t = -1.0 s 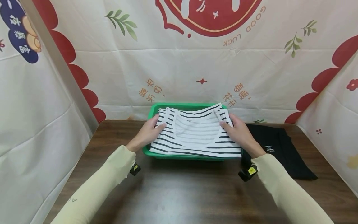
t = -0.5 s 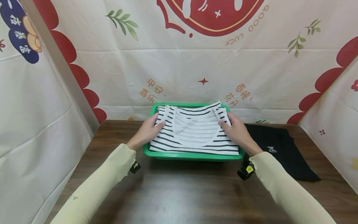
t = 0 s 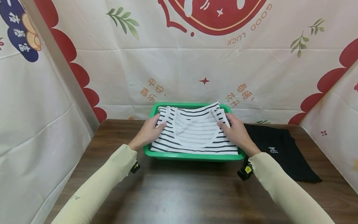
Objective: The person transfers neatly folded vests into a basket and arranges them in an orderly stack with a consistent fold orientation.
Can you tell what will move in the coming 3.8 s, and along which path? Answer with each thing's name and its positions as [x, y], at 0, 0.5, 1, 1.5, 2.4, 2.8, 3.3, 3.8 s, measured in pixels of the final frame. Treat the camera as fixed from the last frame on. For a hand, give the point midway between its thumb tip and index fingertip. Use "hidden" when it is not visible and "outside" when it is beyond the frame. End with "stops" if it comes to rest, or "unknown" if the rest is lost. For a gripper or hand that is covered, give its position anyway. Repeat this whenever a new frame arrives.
left hand: [172, 119] [171, 119] [172, 119] [169, 117] [168, 119] [170, 124] [169, 126] [170, 128]
right hand: [225, 118] [224, 120] [224, 119] [224, 120] [224, 121] [223, 120] [224, 121] [223, 126]

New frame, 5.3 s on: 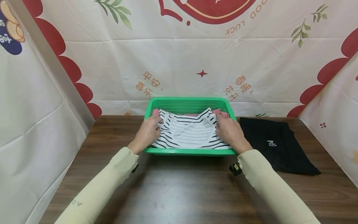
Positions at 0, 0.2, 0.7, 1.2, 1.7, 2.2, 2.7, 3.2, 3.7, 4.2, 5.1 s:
left hand: [167, 125] [167, 125] [168, 125] [170, 120] [193, 132] [228, 155] [260, 173] [261, 168] [262, 162] [258, 154] [257, 150]
right hand: [222, 118] [222, 118] [221, 119] [225, 116] [245, 116] [273, 126] [294, 136] [304, 143] [305, 147] [306, 148] [309, 150]

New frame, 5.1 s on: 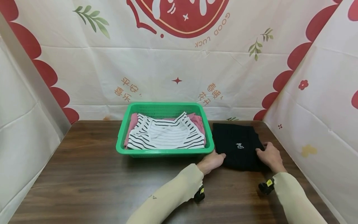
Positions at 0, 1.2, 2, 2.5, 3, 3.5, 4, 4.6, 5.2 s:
black vest with white logo: [239, 147] [238, 155] [241, 157] [244, 159] [246, 159] [246, 156] [241, 148] [226, 140] [213, 132]
left hand: [225, 148] [225, 154] [229, 151] [234, 150] [237, 148] [238, 145] [232, 138] [215, 131] [197, 125]
right hand: [268, 147] [262, 155] [264, 151] [265, 152] [265, 151] [264, 147] [260, 141] [248, 132] [238, 123]

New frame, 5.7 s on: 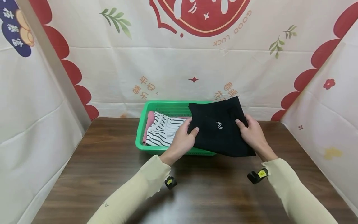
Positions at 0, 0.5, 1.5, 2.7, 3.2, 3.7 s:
black vest with white logo: [219, 127] [208, 124] [190, 120] [185, 126] [184, 129] [183, 130]
left hand: [201, 122] [190, 121] [172, 118] [170, 121] [169, 124] [168, 126]
right hand: [244, 117] [232, 114] [212, 106] [205, 113] [206, 118] [206, 127]

